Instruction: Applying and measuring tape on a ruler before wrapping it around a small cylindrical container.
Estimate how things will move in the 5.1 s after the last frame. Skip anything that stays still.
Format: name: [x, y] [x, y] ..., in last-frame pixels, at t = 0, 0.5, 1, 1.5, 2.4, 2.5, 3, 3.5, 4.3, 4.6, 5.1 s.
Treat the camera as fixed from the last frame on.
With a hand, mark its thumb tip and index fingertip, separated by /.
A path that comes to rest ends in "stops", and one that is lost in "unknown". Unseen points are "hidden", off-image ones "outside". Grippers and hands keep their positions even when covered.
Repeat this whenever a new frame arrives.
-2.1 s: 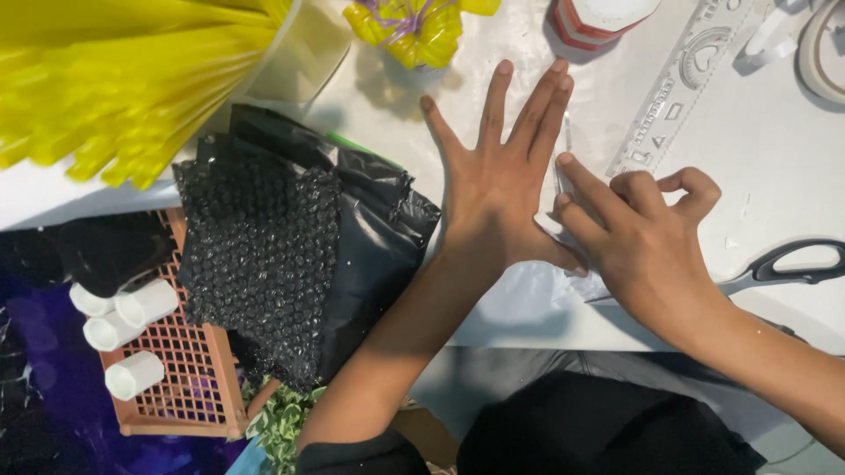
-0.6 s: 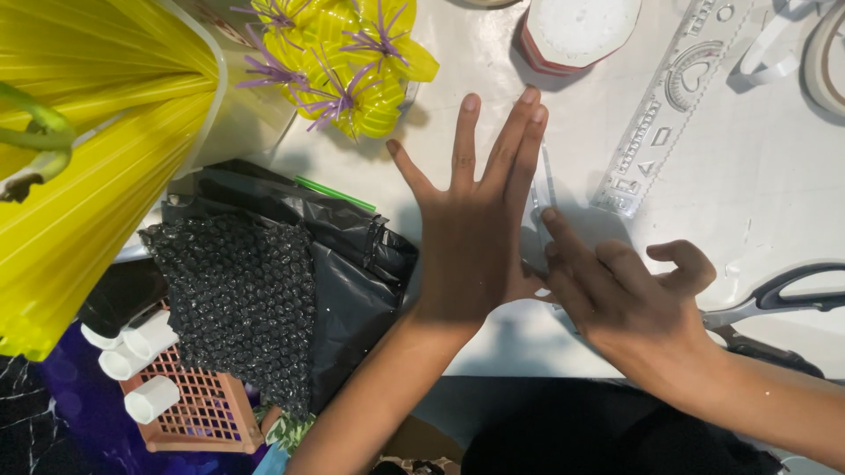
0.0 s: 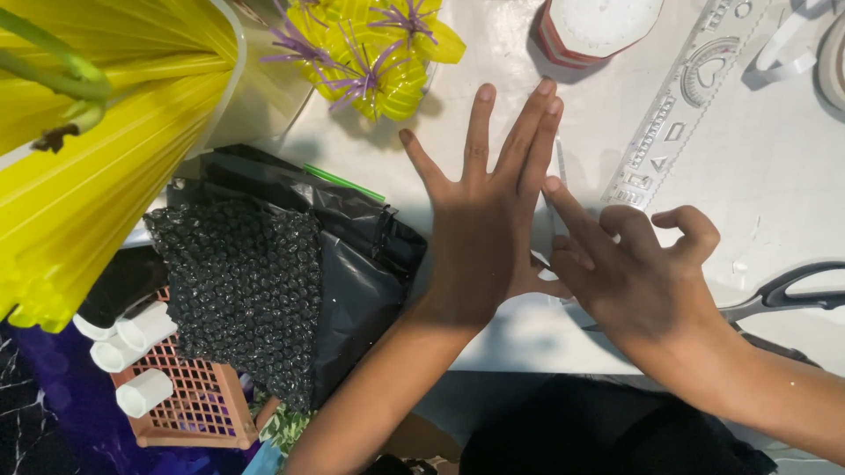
left hand: [589, 273]/[555, 100] [582, 247]/[556, 99] [554, 280]/[558, 100] [565, 278]/[558, 98] [581, 275]/[555, 95] [587, 270]/[557, 97] [580, 277]/[559, 99] [578, 298]/[560, 100] [571, 189]/[560, 94] [564, 191]/[557, 92] [570, 241]/[559, 94]
right hand: [584, 238]/[592, 272] [593, 241]/[586, 261] [611, 253]/[590, 266] [577, 259]/[587, 272] [594, 267]/[575, 265] [599, 272]/[576, 264] [599, 276]/[578, 267] [585, 285]/[578, 270] [596, 277]/[575, 274] [598, 274]/[575, 280] [606, 281]/[577, 272]

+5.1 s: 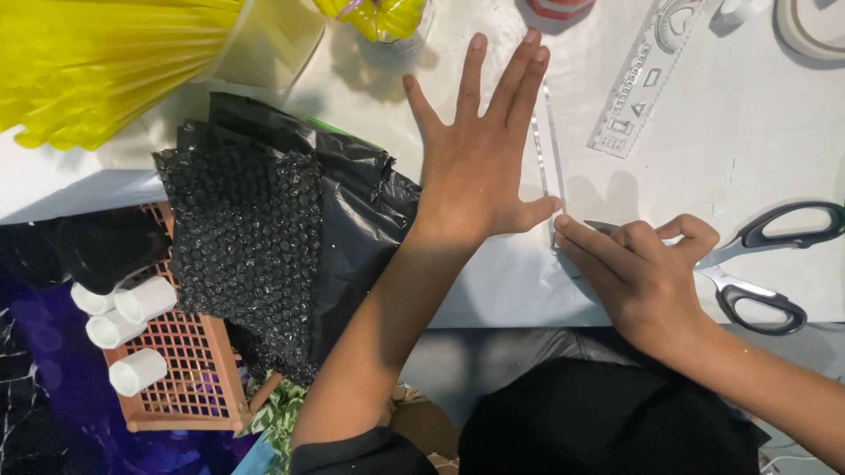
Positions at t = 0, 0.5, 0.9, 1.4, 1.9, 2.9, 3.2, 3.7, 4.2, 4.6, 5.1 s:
silver ribbon strip: [549, 165] [549, 166] [547, 166] [545, 166] [554, 186] [545, 170] [549, 173] [625, 182] [564, 171] [584, 164] [587, 178]
left hand: [555, 201]/[539, 49] [553, 202]/[536, 52] [553, 198]/[535, 51] [553, 207]/[530, 56] [578, 184]/[514, 43] [551, 120]/[503, 28] [549, 110]/[528, 106] [653, 86]/[648, 73] [596, 107]/[610, 89] [605, 128]/[620, 94] [635, 121]/[636, 104]
right hand: [589, 235]/[561, 227] [578, 243]/[567, 227] [552, 275]/[568, 253] [541, 307]/[569, 250] [546, 309]/[572, 252] [555, 325]/[569, 268] [553, 331]/[570, 270] [707, 49]/[676, 44] [651, 65]/[657, 64] [676, 70]/[680, 62] [677, 72]/[686, 74]

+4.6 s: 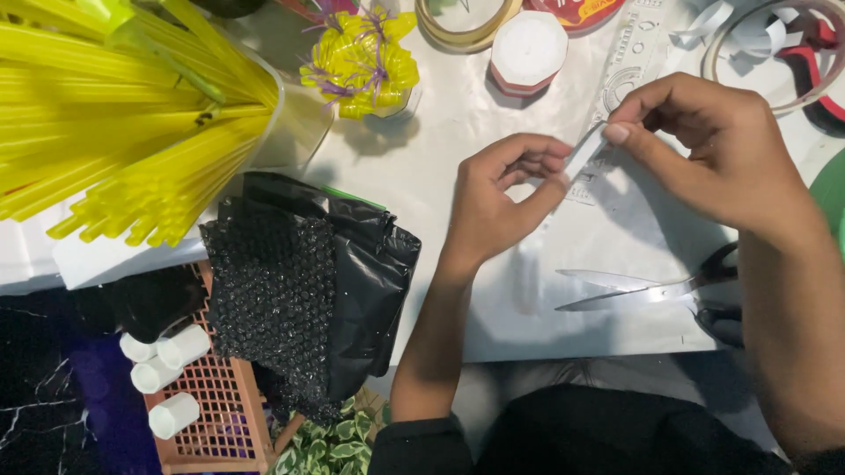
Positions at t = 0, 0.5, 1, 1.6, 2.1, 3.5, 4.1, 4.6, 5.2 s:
silver ribbon strip: [548, 211] [552, 222] [558, 224] [643, 153] [701, 122] [561, 215] [531, 193] [493, 188] [495, 187]
black-handled scissors: [664, 290] [664, 290] [664, 290] [664, 290] [664, 290] [664, 290] [653, 299] [670, 254] [673, 258]
left hand: [562, 181]/[569, 154] [584, 175]/[587, 160] [597, 169]/[603, 178] [597, 210]/[608, 182] [576, 221]/[598, 179] [562, 125]/[568, 133] [530, 117]/[531, 110] [468, 107]/[468, 103] [476, 108]/[476, 105]
right hand: [613, 132]/[616, 126] [613, 134]/[621, 135] [625, 130]/[633, 132] [751, 45]/[757, 53] outside/[825, 55] [582, 122]/[589, 105] [675, 337]/[632, 260] [674, 275]/[699, 252] [680, 271]/[710, 255]

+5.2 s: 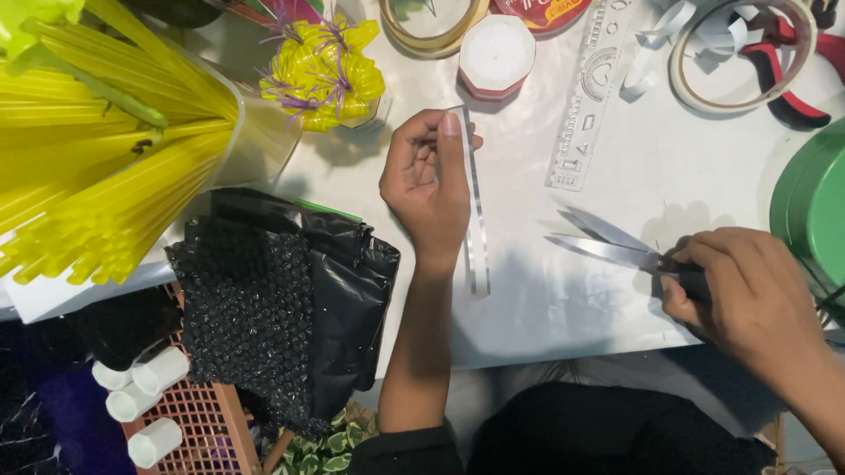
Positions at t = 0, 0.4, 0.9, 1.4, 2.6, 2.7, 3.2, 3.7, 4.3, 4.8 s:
silver ribbon strip: [474, 202] [475, 200] [477, 200] [479, 201] [537, 208] [543, 210] [545, 212] [550, 212] [570, 199] [575, 207]
black-handled scissors: [655, 263] [681, 226] [665, 204] [668, 199] [723, 167] stops
left hand: [451, 123]/[450, 119] [450, 121]/[449, 118] [455, 121]/[457, 118] [463, 119]/[464, 119] [544, 134]/[546, 140] [549, 135]/[551, 141] [545, 138]/[550, 138] [552, 139]/[556, 141] [561, 141]/[568, 137] [562, 147]/[564, 132]
right hand: [663, 274]/[690, 257] [687, 240]/[719, 228] [669, 214]/[695, 206] [649, 259]/[726, 202] [570, 127]/[572, 132] [573, 133]/[572, 124] [637, 86]/[607, 117] [571, 140]/[575, 135] [574, 130]/[584, 123] [570, 131]/[586, 122]

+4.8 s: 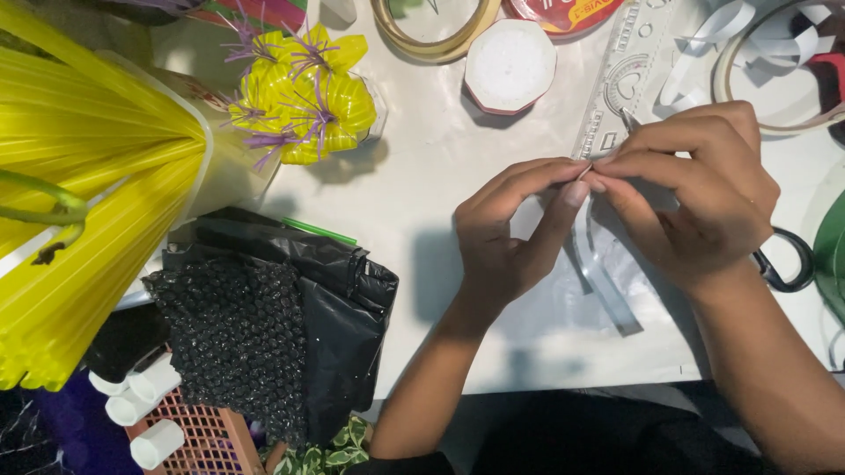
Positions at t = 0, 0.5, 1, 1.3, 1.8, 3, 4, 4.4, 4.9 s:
silver ribbon strip: [589, 257] [594, 254] [596, 249] [591, 247] [595, 247] [599, 258] [612, 259] [616, 272] [606, 265]
left hand: [577, 189]/[580, 170] [577, 188]/[583, 172] [577, 186]/[582, 170] [574, 185]/[582, 170] [576, 186]/[582, 170] [572, 185]/[582, 167] [575, 187]/[581, 171] [553, 177]/[555, 187] [543, 166]/[549, 177]
right hand: [587, 169]/[606, 160] [588, 171]/[605, 161] [593, 171]/[603, 159] [593, 172]/[602, 161] [591, 172]/[604, 164] [587, 176]/[609, 157] [606, 173]/[605, 160] [576, 186]/[582, 170] [586, 194]/[580, 176]

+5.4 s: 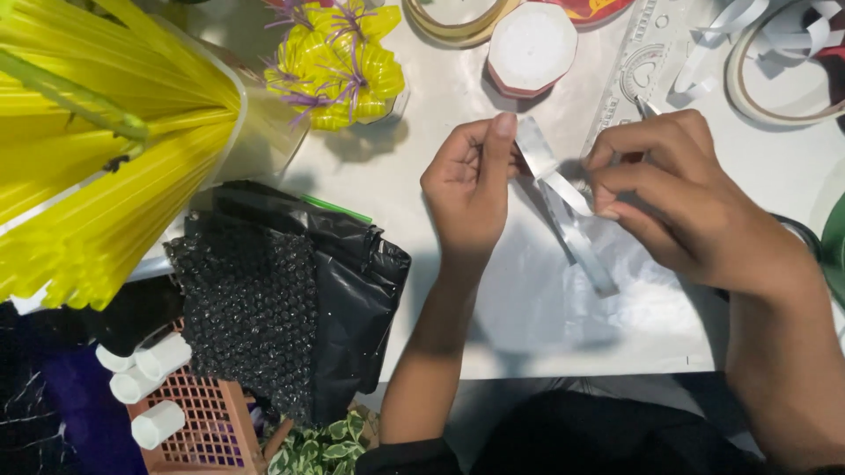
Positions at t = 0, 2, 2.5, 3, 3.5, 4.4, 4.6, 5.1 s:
silver ribbon strip: [564, 214] [562, 192] [573, 203] [591, 232] [612, 272] [559, 208] [610, 254] [627, 277]
white tape backing strip: [570, 195] hidden hidden [774, 184] hidden hidden [793, 184] [793, 184]
left hand: [503, 125]/[514, 137] [480, 119]/[494, 127] [500, 129]/[513, 136] [556, 154]/[560, 165] [607, 199]/[612, 202] [618, 195]/[625, 159] [537, 138]/[518, 124] [580, 86]/[518, 21]

